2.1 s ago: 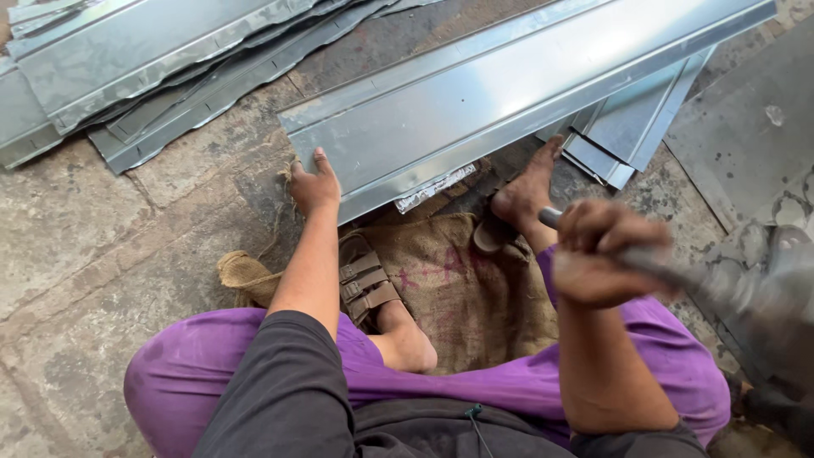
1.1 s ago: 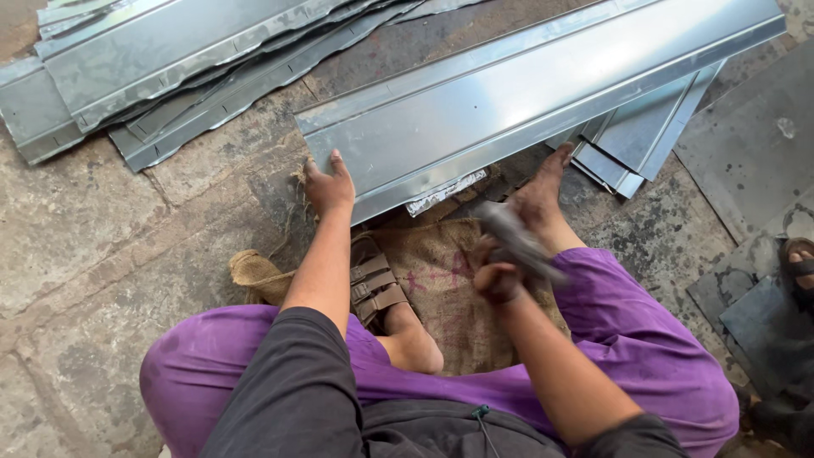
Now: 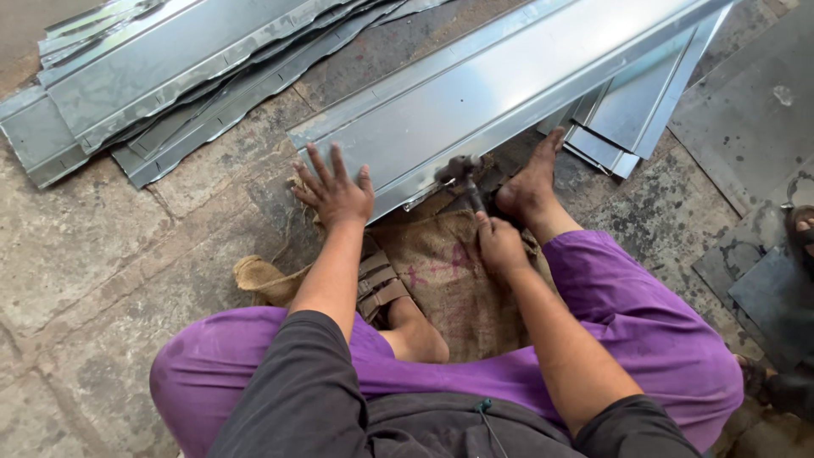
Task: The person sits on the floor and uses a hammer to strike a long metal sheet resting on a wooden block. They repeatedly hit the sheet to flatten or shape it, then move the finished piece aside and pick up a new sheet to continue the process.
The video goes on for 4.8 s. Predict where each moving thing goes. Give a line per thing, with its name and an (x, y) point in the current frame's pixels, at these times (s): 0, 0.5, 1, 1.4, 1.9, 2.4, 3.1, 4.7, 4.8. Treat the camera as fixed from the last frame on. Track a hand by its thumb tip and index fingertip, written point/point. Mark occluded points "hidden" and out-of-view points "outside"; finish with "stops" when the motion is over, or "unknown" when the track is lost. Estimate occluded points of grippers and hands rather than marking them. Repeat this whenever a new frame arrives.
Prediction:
long galvanized metal sheet: (502, 74) (491, 75) (494, 92) (518, 101) (545, 105) (557, 79) (545, 112) stops
ball-peen hammer: (472, 193) (510, 189) (536, 167) (544, 185) (486, 184) (484, 191) (660, 266) (436, 107) (539, 64)
left hand: (366, 171)/(333, 145) (451, 228)/(409, 183) (429, 249)/(447, 204) (414, 260)/(446, 222) (387, 173)/(352, 149) (355, 162)/(342, 164) (360, 162)/(353, 171) stops
right hand: (478, 214)/(483, 231) (510, 209)/(509, 235) (535, 194)/(528, 216) (538, 199)/(533, 222) (489, 207)/(493, 223) (490, 216)/(497, 230) (572, 244)/(545, 220) (462, 156)/(458, 164) (522, 156)/(506, 155)

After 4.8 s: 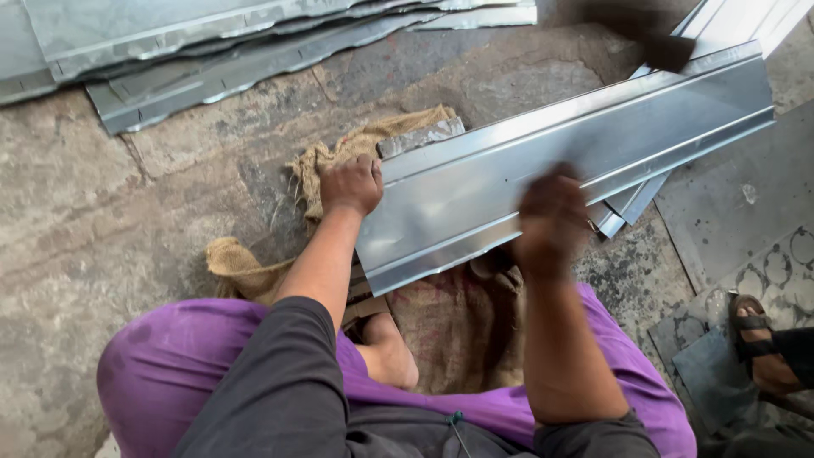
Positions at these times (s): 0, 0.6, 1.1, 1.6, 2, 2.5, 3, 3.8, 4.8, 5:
long galvanized metal sheet: (566, 155) (564, 161) (566, 159) (569, 160) (565, 165) (565, 156) (566, 166) (562, 167) (510, 182) (518, 162)
ball-peen hammer: (604, 108) (611, 121) (481, 136) (453, 173) (628, 270) (534, 211) (441, 182) (473, 173) (529, 204) (546, 177)
left hand: (374, 160)/(366, 168) (371, 164)/(363, 163) (369, 162)/(359, 155) (366, 162)/(356, 154) (369, 161)/(357, 149) (363, 164)/(353, 146) (361, 164)/(351, 147) (361, 162)/(347, 151) (294, 172)/(277, 178) (296, 183)/(282, 189)
right hand: (569, 190)/(548, 185) (565, 190)/(553, 185) (491, 179)/(486, 189) (469, 200)/(469, 206) (531, 225)/(520, 216) (493, 217)/(489, 218) (448, 213)/(460, 215) (458, 211)/(460, 215) (519, 235)/(508, 250) (528, 220)/(521, 234)

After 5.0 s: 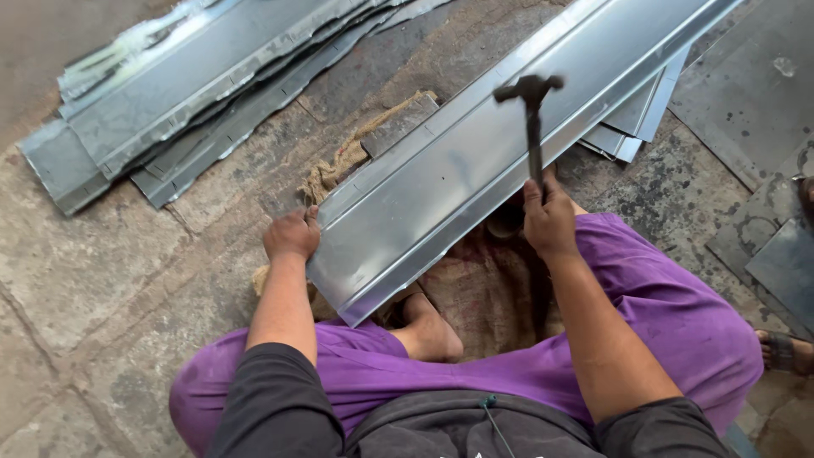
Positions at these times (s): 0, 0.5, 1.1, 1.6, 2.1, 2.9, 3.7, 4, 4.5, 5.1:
long galvanized metal sheet: (515, 125) (515, 138) (511, 131) (500, 154) (501, 157) (504, 168) (506, 165) (504, 159) (518, 151) (518, 156)
ball-peen hammer: (534, 132) (464, 145) (483, 150) (747, 168) (459, 126) (643, 55) (560, 184) (511, 68) (481, 130) (464, 123)
left hand: (314, 207)/(306, 216) (315, 211)/(307, 221) (307, 214)/(300, 225) (299, 213)/(287, 218) (301, 213)/(287, 219) (306, 213)/(292, 224) stops
right hand: (527, 179)/(526, 195) (468, 180)/(476, 176) (474, 183)/(476, 184) (802, 196)/(734, 131) (485, 163)/(482, 169) (587, 152)/(562, 140) (506, 189)/(499, 178) (520, 135)/(509, 153) (488, 172)/(481, 187) (481, 177)/(483, 180)

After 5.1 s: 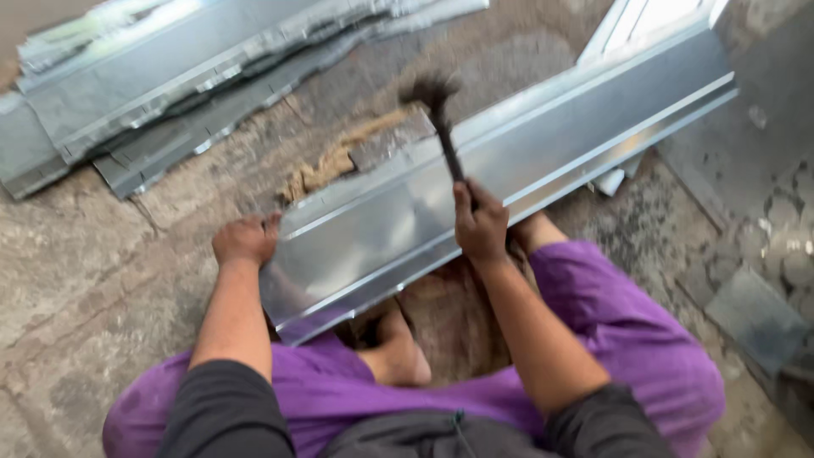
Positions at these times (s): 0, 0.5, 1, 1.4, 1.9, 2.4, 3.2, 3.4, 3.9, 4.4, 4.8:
long galvanized metal sheet: (496, 176) (494, 179) (485, 187) (457, 182) (454, 136) (464, 125) (445, 126) (437, 109) (441, 123) (439, 109) (434, 121)
ball-peen hammer: (446, 140) (440, 160) (473, 174) (504, 192) (468, 193) (464, 193) (465, 189) (465, 187) (467, 171) (470, 152) (731, 294)
left hand: (278, 215)/(261, 225) (275, 217)/(263, 224) (267, 191)/(249, 202) (240, 158)/(218, 171) (249, 206)/(233, 221) (246, 173)/(221, 170) (363, 254)/(338, 191) (362, 248)/(371, 210) (353, 244)/(365, 204) (347, 243)/(359, 198) (347, 238)/(362, 197)
right hand: (460, 195)/(461, 198) (454, 210)/(456, 207) (489, 211)/(489, 211) (519, 233)/(520, 228) (482, 224)/(489, 216) (473, 226)/(479, 217) (473, 224)/(477, 218) (476, 223)/(481, 216) (676, 256)/(691, 238) (486, 223)/(483, 214) (594, 251)/(577, 238)

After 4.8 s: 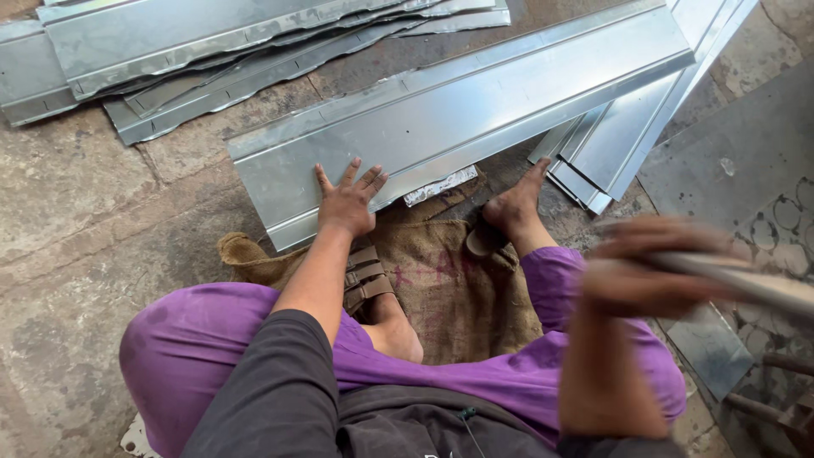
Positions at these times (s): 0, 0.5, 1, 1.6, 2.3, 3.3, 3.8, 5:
ball-peen hammer: (744, 280) (759, 197) (521, 143) (572, 138) (545, 198) (496, 212) (519, 205) (472, 185)
left hand: (366, 211)/(387, 173) (362, 210)/(383, 173) (363, 213)/(380, 171) (363, 213)/(380, 171) (360, 217)/(376, 173) (366, 215)/(377, 171) (361, 212)/(376, 169) (327, 225)/(327, 165)
right hand: (622, 234)/(605, 224) (711, 224)/(687, 196) (543, 198)/(537, 189) (559, 200)/(541, 210) (538, 244)/(525, 234) (503, 247)/(496, 240) (520, 237)/(522, 225) (483, 219)/(485, 221)

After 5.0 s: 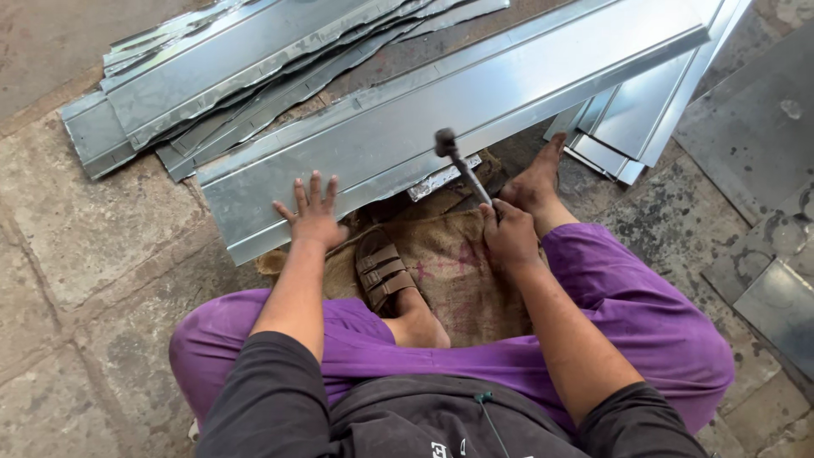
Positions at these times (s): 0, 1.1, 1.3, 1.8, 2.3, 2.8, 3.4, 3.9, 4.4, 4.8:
long galvanized metal sheet: (455, 109) (421, 128) (414, 129) (412, 127) (412, 127) (410, 126) (413, 130) (420, 130) (423, 130) (426, 132)
ball-peen hammer: (468, 173) (436, 194) (444, 183) (720, 169) (468, 167) (469, 185) (629, 191) (713, 143) (512, 130) (478, 188)
left hand: (341, 230)/(334, 176) (321, 220)/(354, 180) (357, 218)/(376, 172) (361, 195)/(393, 155) (361, 192)/(390, 153) (363, 196)/(392, 154) (365, 203)/(389, 154) (366, 201)/(384, 153) (368, 199)/(381, 154) (371, 193)/(379, 151)
right hand: (483, 204)/(488, 206) (451, 224)/(458, 226) (458, 216)/(462, 217) (693, 215)/(663, 188) (484, 211)/(490, 198) (477, 227)/(482, 217) (527, 205)/(534, 184) (622, 182)/(630, 153) (523, 201)/(524, 186) (488, 218)/(494, 208)

